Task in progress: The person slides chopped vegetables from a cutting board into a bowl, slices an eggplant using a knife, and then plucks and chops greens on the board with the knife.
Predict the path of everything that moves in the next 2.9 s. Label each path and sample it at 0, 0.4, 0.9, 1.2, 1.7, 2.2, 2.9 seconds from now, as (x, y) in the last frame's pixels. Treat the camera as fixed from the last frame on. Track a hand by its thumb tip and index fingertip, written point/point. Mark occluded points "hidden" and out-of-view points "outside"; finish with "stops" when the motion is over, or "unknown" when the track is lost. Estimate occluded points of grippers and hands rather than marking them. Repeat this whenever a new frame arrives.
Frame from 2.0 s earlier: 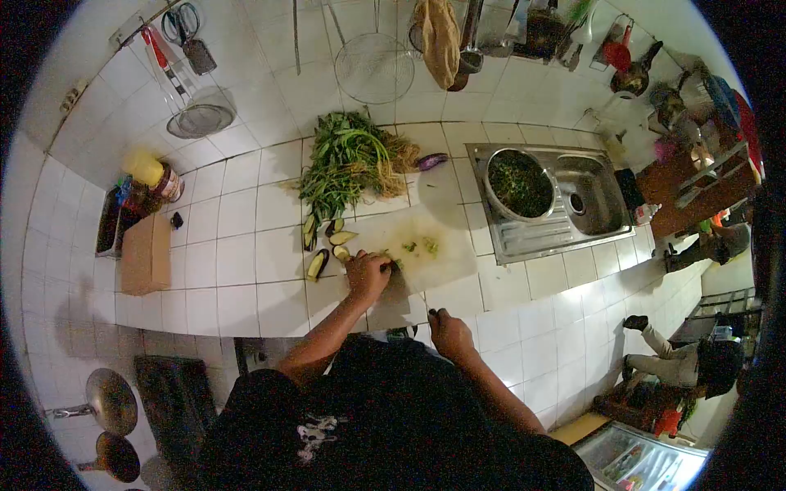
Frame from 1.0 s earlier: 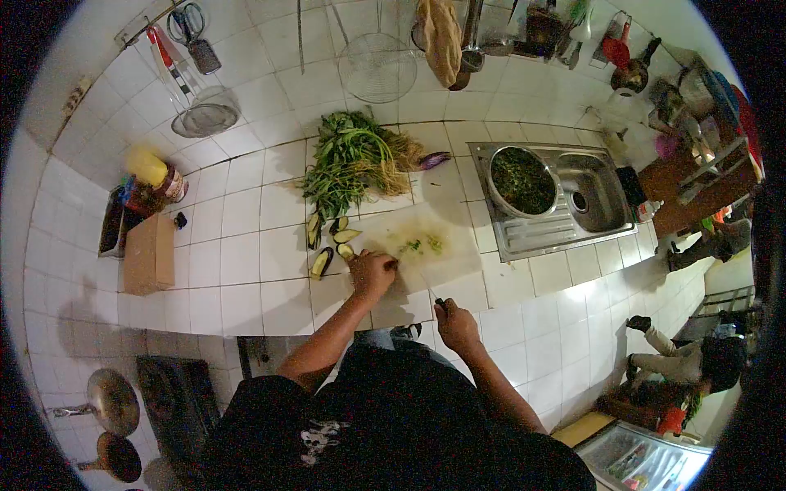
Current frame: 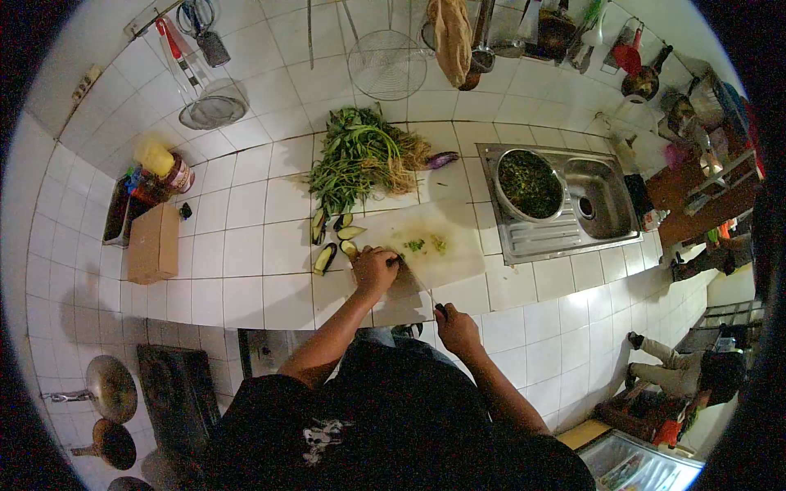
kitchen knife with black handle: (425, 286) (426, 281) (425, 277) (419, 288) (419, 278) (414, 275) (415, 271)
right hand: (437, 312)/(447, 316) (439, 306)/(448, 309) (436, 301)/(445, 305) (432, 313)/(440, 316) (433, 305)/(441, 308) (427, 300)/(436, 304) (427, 294)/(436, 298)

